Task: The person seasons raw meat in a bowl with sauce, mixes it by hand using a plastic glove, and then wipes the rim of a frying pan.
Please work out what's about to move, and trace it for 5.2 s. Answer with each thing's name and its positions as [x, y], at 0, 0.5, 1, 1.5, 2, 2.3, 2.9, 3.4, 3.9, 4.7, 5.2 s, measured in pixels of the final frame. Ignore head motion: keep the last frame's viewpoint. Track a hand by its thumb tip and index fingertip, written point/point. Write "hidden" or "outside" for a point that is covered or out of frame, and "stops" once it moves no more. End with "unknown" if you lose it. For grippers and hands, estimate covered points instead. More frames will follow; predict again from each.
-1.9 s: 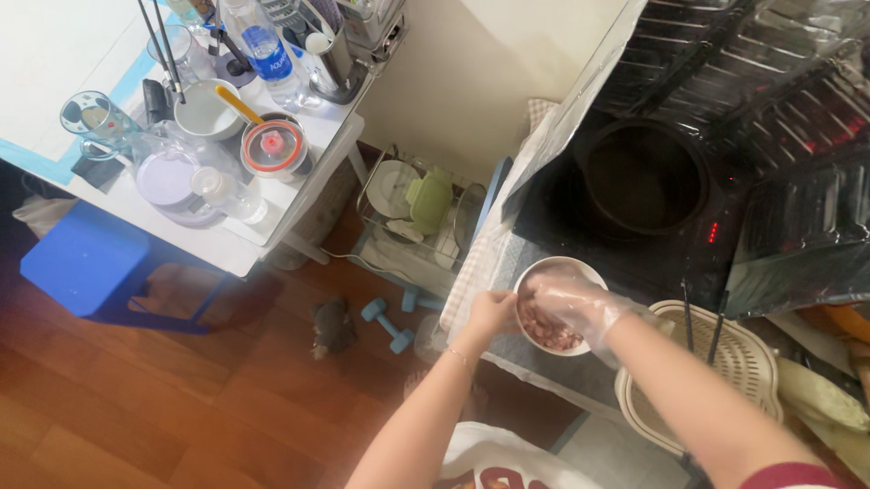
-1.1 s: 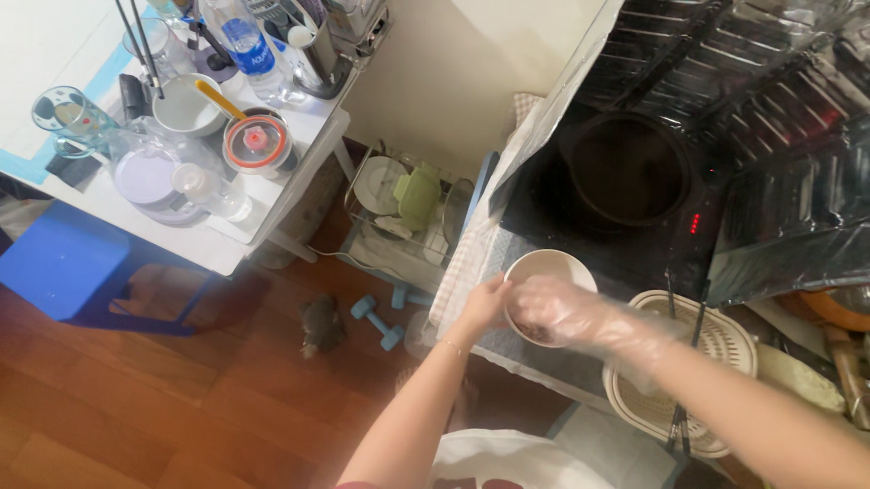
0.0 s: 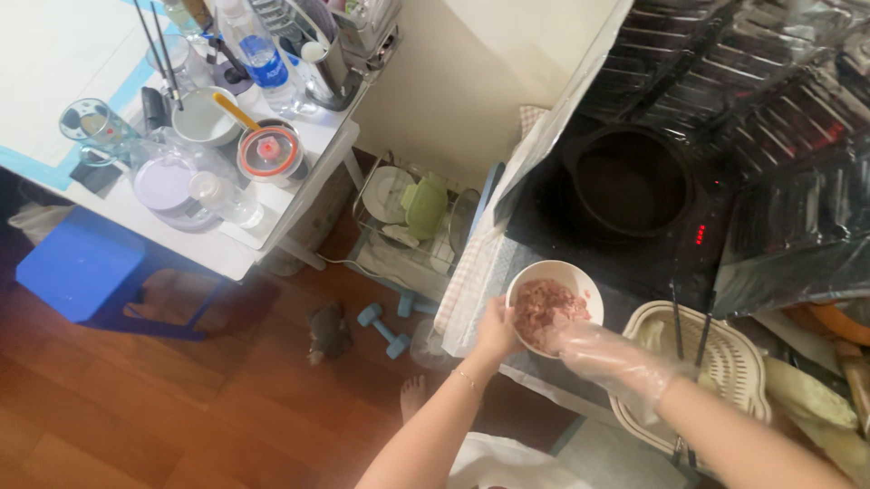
clear plastic glove: [609, 359] [603, 309] [585, 319] [596, 324] [579, 328] [595, 359] [596, 317] [599, 324] [607, 351] [585, 335] [595, 341]
left hand: [512, 310]/[509, 299] [517, 331]/[510, 324] [514, 332]/[510, 325] [516, 334]/[509, 318] [516, 332]/[508, 312] [517, 333]/[512, 313] [519, 331]/[513, 312] [519, 327]/[512, 313] [503, 315]/[515, 307] stops
right hand: [563, 349]/[546, 349] [552, 301]/[553, 303] [551, 294]/[541, 297] [539, 317]/[537, 317] [530, 314]/[530, 319] [534, 344]/[527, 333] [544, 289]/[537, 301] [564, 285]/[552, 293] [548, 340]/[534, 340] [535, 333]/[532, 327] [557, 343]/[557, 340]

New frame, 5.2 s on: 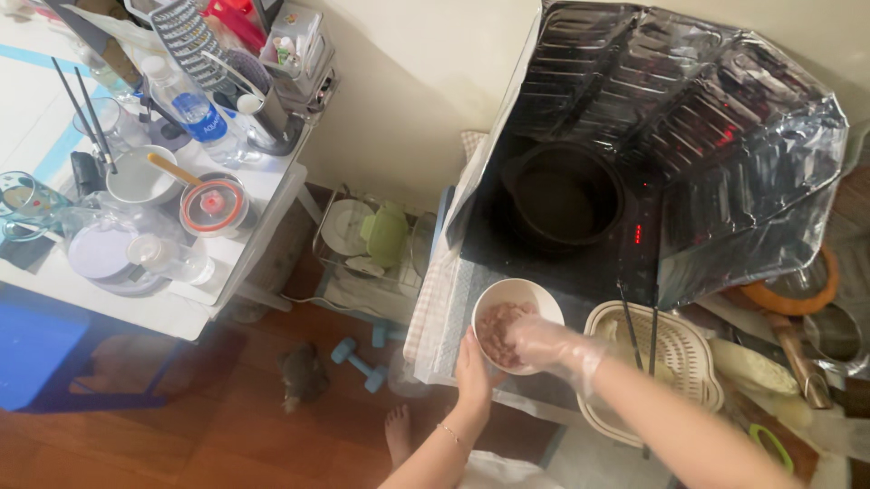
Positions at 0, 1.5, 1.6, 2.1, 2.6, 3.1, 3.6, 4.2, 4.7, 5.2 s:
clear plastic glove: [557, 348] [575, 359] [570, 361] [555, 321] [566, 363] [554, 320] [554, 358] [570, 332] [563, 351] [574, 329]
right hand: [523, 355]/[523, 352] [519, 352]/[496, 347] [523, 354]/[497, 344] [508, 313]/[493, 313] [521, 352]/[507, 349] [519, 311]/[506, 309] [500, 328]/[494, 329] [522, 337]/[516, 343] [512, 342]/[498, 342] [531, 344]/[529, 340]

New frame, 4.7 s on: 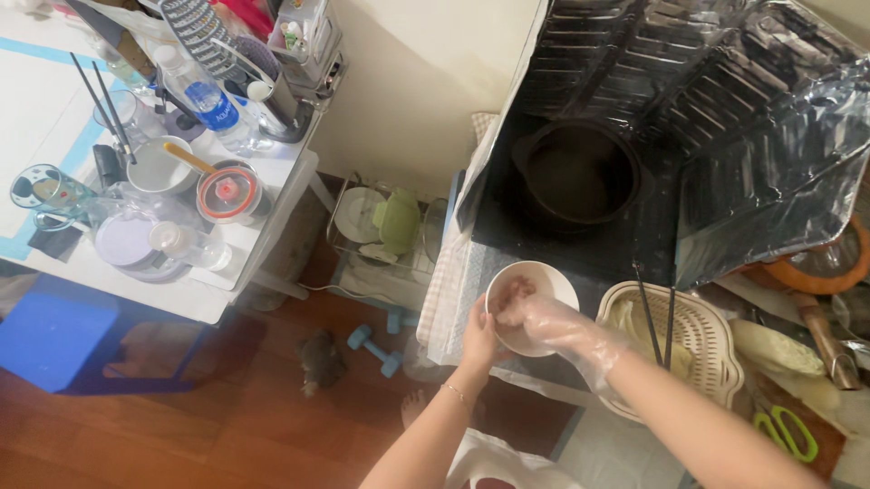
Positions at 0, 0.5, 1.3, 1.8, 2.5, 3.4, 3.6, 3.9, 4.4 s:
clear plastic glove: [568, 333] [578, 311] [566, 317] [563, 298] [564, 338] [556, 336] [562, 319] [550, 331] [574, 312]
right hand: [517, 325]/[504, 326] [536, 326]/[534, 322] [525, 313]/[512, 313] [519, 297]/[505, 296] [505, 331]/[505, 329] [506, 317]/[504, 316] [515, 307]/[513, 306] [508, 316]/[506, 314] [528, 286]/[524, 285]

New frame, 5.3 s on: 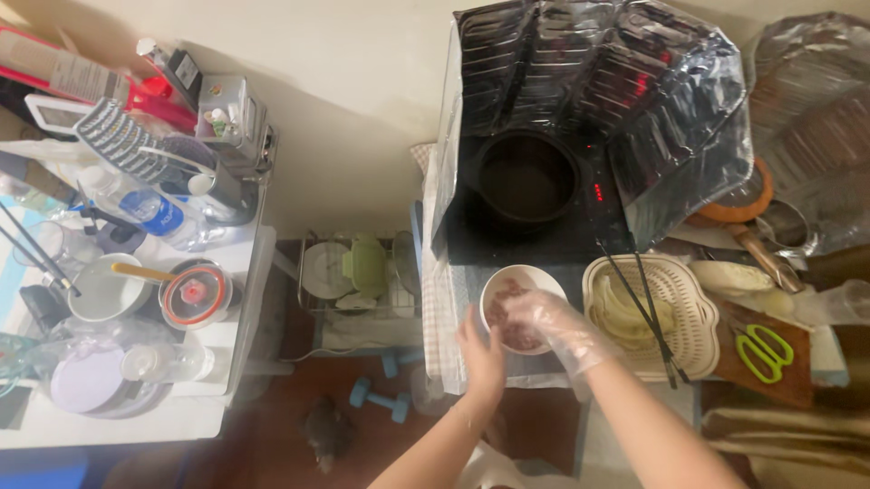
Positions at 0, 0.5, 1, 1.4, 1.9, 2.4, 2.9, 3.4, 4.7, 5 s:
white bowl of raw meat: [523, 310] [523, 310] [523, 310] [523, 310] [523, 310] [514, 310] [494, 316] [674, 300] [762, 360] [762, 359]
clear plastic glove: [555, 329] [551, 349] [550, 340] [532, 326] [529, 305] [578, 293] [811, 368] stops
green-handled scissors: [756, 345] [756, 345] [756, 345] [756, 345] [756, 345] [756, 345] [731, 347] [741, 318] [764, 291] [764, 291]
left hand: [498, 330]/[476, 310] [504, 324]/[522, 302] [525, 305]/[533, 302] [497, 298]/[499, 287] [477, 304]/[460, 279] [487, 349]/[464, 326] [463, 353]/[439, 333] [609, 321]/[585, 297] [722, 377]/[700, 346] [723, 369]/[701, 343]
right hand: [514, 308]/[506, 305] [535, 305]/[518, 298] [527, 319]/[515, 312] [552, 344]/[549, 326] [542, 308]/[530, 301] [611, 305]/[608, 297] [741, 365]/[750, 349] [735, 341]/[744, 330] [756, 395]/[743, 383] [758, 395]/[741, 385]

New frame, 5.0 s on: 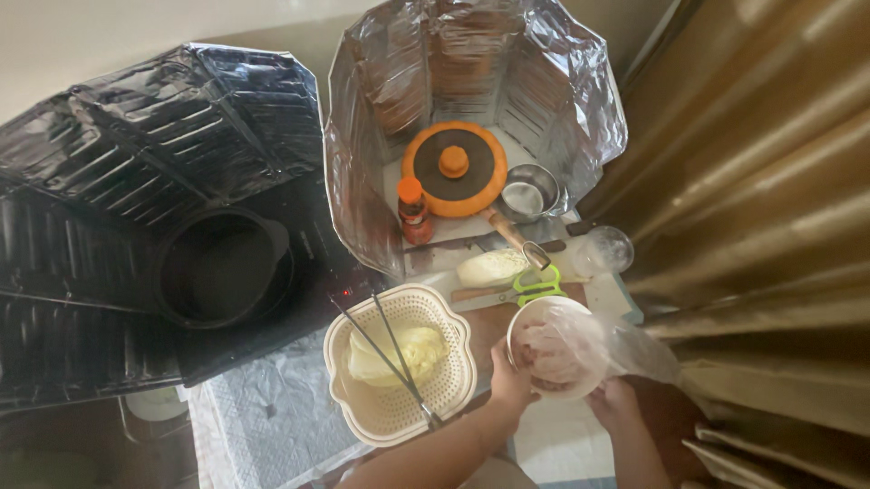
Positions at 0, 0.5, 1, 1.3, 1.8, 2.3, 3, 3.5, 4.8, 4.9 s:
white bowl of raw meat: [557, 348] [549, 353] [555, 341] [569, 331] stops
clear plastic cup: [602, 253] [602, 253] [602, 253] [602, 253] [602, 247] [602, 248] [603, 248] [605, 247] [580, 240] [580, 237]
left hand: [531, 366]/[514, 340] [527, 369]/[503, 337] [530, 326]/[499, 289] [546, 259]/[547, 249] [538, 260]/[531, 254] [533, 271]/[528, 264] [532, 267]/[519, 255] [545, 273]/[532, 226] [551, 240]/[540, 247] [548, 236]/[543, 247]
right hand: [599, 361]/[587, 352] [609, 389]/[599, 383] [670, 268]/[675, 258] [588, 288]/[579, 219] [598, 278]/[597, 214] [595, 275]/[596, 213] [595, 274]/[598, 213] [595, 273]/[598, 213] [578, 264]/[594, 194] [581, 257]/[599, 197]

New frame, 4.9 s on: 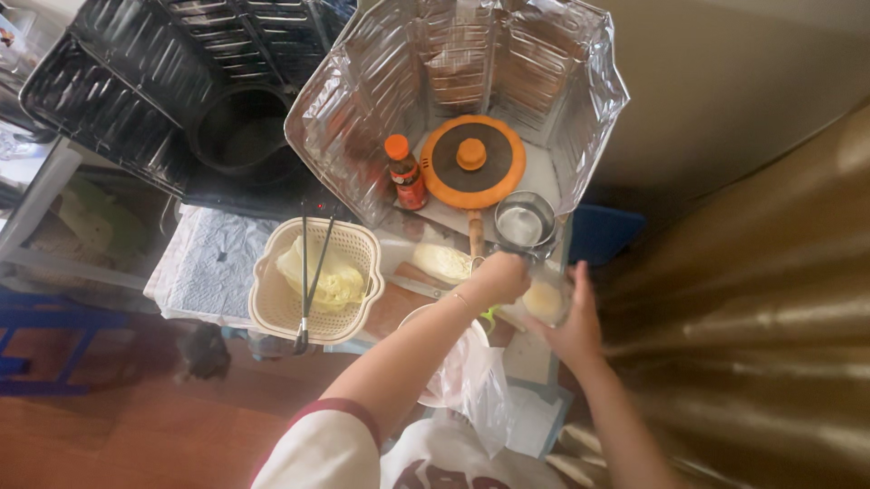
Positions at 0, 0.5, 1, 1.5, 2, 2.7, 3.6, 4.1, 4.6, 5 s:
clear plastic cup: [542, 295] [535, 291] [538, 291] [542, 304] [542, 318] [542, 318] [542, 318] hidden hidden hidden
pale yellow stick: [511, 321] [515, 324] [609, 360] [552, 310] [548, 322] [548, 322] [548, 322] hidden hidden hidden
left hand: [524, 279]/[515, 287] [513, 271]/[506, 286] [513, 285]/[510, 286] [529, 288]/[511, 295] [425, 388]/[432, 380] [434, 367]/[440, 349] [330, 359]/[339, 381] [182, 307]/[140, 283] [198, 217]/[175, 193] [229, 149]/[232, 150]
right hand: [538, 317]/[588, 270] [532, 337]/[529, 325] [629, 380]/[637, 371] [563, 317]/[574, 293] [526, 377]/[521, 378] [531, 330]/[517, 337] [603, 250]/[595, 258] [236, 276]/[235, 254] [244, 162]/[245, 165] [355, 141]/[361, 143]

